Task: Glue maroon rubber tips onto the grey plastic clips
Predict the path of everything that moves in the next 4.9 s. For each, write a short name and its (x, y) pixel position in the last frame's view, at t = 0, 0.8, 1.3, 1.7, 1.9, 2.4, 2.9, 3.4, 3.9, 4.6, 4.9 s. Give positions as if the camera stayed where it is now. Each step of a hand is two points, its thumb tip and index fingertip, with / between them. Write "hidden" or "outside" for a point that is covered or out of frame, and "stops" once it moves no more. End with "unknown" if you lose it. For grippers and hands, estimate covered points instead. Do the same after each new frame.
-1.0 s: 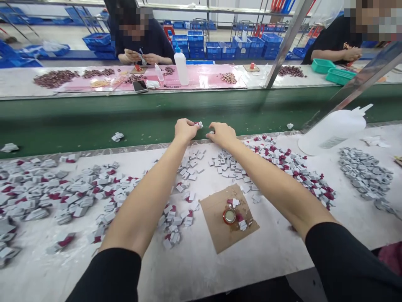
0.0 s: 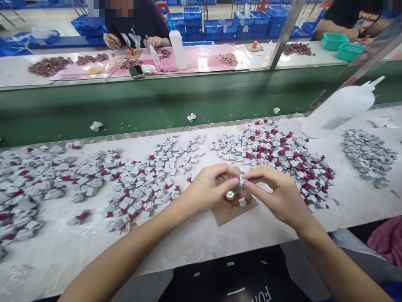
grey clip with maroon tip: (241, 180) (234, 196) (235, 196) (245, 186) (259, 166) (257, 162) (247, 169) (203, 125) (205, 112) (190, 118) (190, 118)
grey clip with maroon tip: (276, 111) (276, 111) (276, 111) (276, 111) (276, 111) (276, 111) (276, 111) (276, 111) (212, 105) (239, 165) (239, 191)
small grey plastic piece: hidden hidden (216, 172) (223, 169) (235, 161) (243, 162) (240, 168) hidden hidden hidden hidden
left hand: (240, 180)/(243, 183) (197, 162)/(201, 160) (217, 177)/(219, 175) (226, 174)/(224, 171) (241, 170)/(235, 163) (251, 170)/(247, 163) (248, 176)/(244, 169) (203, 128)/(202, 127) (205, 114)/(201, 112) (238, 163)/(239, 160) (204, 168)/(204, 160)
right hand: (244, 180)/(241, 180) (240, 197)/(237, 198) (241, 196)/(238, 199) (249, 186)/(248, 185) (260, 166)/(260, 163) (260, 165)/(259, 160) (248, 170)/(247, 166) (224, 122)/(221, 115) (213, 115)/(211, 110) (239, 169)/(242, 164) (243, 192)/(240, 192)

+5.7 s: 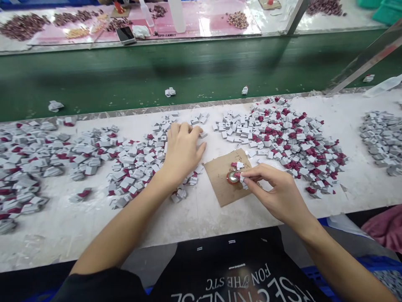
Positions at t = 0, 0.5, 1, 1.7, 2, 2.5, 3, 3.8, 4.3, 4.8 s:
grey clip with maroon tip: (239, 175) (247, 173) (250, 175) (285, 146) (279, 150) (166, 82) (191, 78) (198, 86) stops
grey clip with maroon tip: (245, 91) (245, 91) (245, 91) (245, 91) (245, 91) (245, 91) (212, 86) (243, 176) stops
small grey plastic piece: hidden (214, 145) (215, 145) (245, 149) (243, 155) hidden hidden hidden hidden hidden
small grey plastic piece: hidden hidden hidden hidden hidden hidden hidden (215, 125) (222, 146) (222, 154)
left hand: (203, 142)/(203, 135) (209, 147)/(217, 145) (216, 149)/(221, 146) (258, 158)/(252, 149) (253, 163)/(249, 157) (177, 103)/(170, 96) (196, 91)/(192, 84) (212, 133)/(215, 130) (225, 142)/(228, 148) (227, 154)/(225, 153)
right hand: (243, 179)/(239, 179) (249, 175)/(245, 174) (247, 176)/(244, 175) (262, 153)/(261, 150) (254, 159)/(253, 156) (205, 100)/(204, 97) (214, 93)/(208, 86) (248, 180)/(243, 178) (247, 180)/(242, 179) (246, 181)/(240, 181)

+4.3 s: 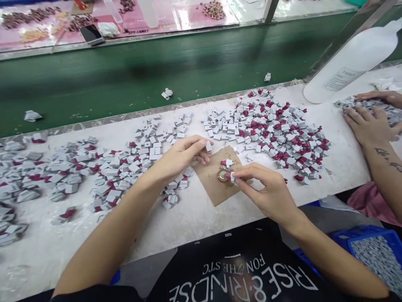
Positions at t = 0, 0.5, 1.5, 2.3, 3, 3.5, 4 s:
grey clip with maroon tip: (231, 176) (230, 179) (235, 174) (247, 147) (187, 90) (187, 84) (58, 80)
grey clip with maroon tip: (268, 77) (268, 77) (268, 77) (268, 77) (204, 86) (208, 83) (236, 124)
small grey plastic piece: (209, 147) (209, 154) (209, 150) (233, 146) hidden hidden hidden
left hand: (211, 142)/(214, 148) (214, 154)/(213, 153) (210, 155)/(210, 150) (239, 151)/(239, 145) (186, 97)/(185, 95) (193, 90)/(191, 84) (245, 122)/(232, 122)
right hand: (236, 179)/(230, 179) (235, 179)/(229, 180) (238, 173)/(236, 172) (248, 146)/(247, 145) (208, 90)/(211, 93) (208, 90)/(207, 84) (230, 130)/(230, 123)

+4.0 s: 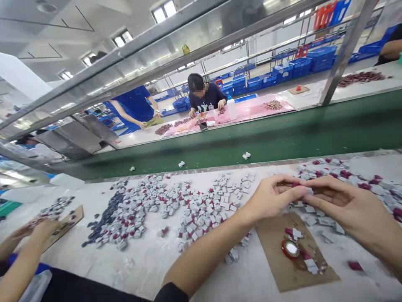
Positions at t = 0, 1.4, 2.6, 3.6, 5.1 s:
grey clip with maroon tip: (308, 191) (302, 244) (316, 207) (261, 148) (225, 164)
small grey plastic piece: hidden (270, 201) (300, 201) hidden hidden
left hand: (317, 191)/(302, 185) (276, 205)/(275, 202) (310, 208)/(304, 201) (260, 148)/(257, 150) (251, 181)/(248, 178)
right hand: (301, 193)/(299, 185) (307, 248)/(301, 249) (321, 206)/(320, 204) (322, 183)/(319, 179) (319, 240)/(321, 246)

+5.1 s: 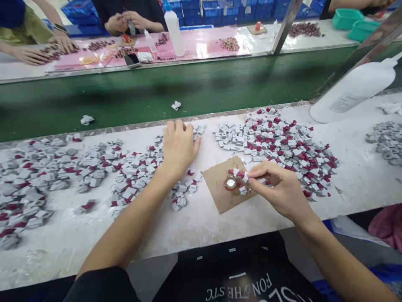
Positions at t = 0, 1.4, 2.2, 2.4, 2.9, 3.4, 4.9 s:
grey clip with maroon tip: (243, 176) (259, 156) (256, 160) (256, 154) (257, 161) (238, 131) (185, 104)
grey clip with maroon tip: hidden hidden hidden hidden (316, 87) (316, 87) (247, 171)
left hand: (198, 138)/(196, 135) (253, 161)/(248, 154) (255, 171)/(251, 165) (256, 164)/(250, 159) (255, 169)/(252, 165) (242, 136)/(237, 135) (204, 136)/(202, 133)
right hand: (250, 178)/(251, 182) (260, 160)/(263, 160) (254, 168)/(258, 167) (255, 160)/(259, 160) (256, 169)/(262, 168) (266, 137)/(263, 134) (249, 176)/(247, 174)

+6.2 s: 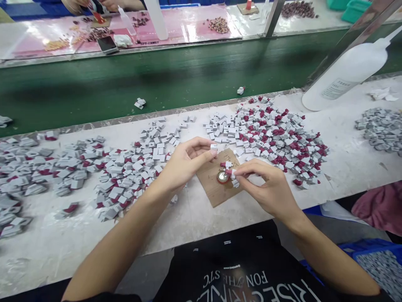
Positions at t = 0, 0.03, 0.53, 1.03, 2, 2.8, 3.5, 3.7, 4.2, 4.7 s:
grey clip with maroon tip: (231, 173) (233, 170) (245, 146) (238, 155) hidden (167, 96) stops
grey clip with maroon tip: (241, 91) (241, 91) (241, 91) (241, 91) (209, 94) (234, 137) (228, 174) (226, 177) (235, 163) (246, 144)
small grey plastic piece: (214, 148) (215, 148) (233, 145) (232, 153) hidden hidden hidden hidden hidden hidden
small grey plastic piece: hidden hidden hidden hidden hidden hidden (189, 125) (200, 131) (208, 133) (230, 143)
left hand: (223, 152)/(217, 148) (224, 152)/(218, 148) (243, 151)/(238, 145) (241, 161)/(238, 155) unknown
right hand: (237, 173)/(235, 176) (240, 171)/(238, 173) (247, 148)/(246, 144) (240, 157)/(239, 152) (211, 94)/(205, 96) (233, 142)/(238, 140) (233, 177)/(229, 178) (231, 179)/(226, 181) (238, 166)/(237, 164) (248, 146)/(248, 142)

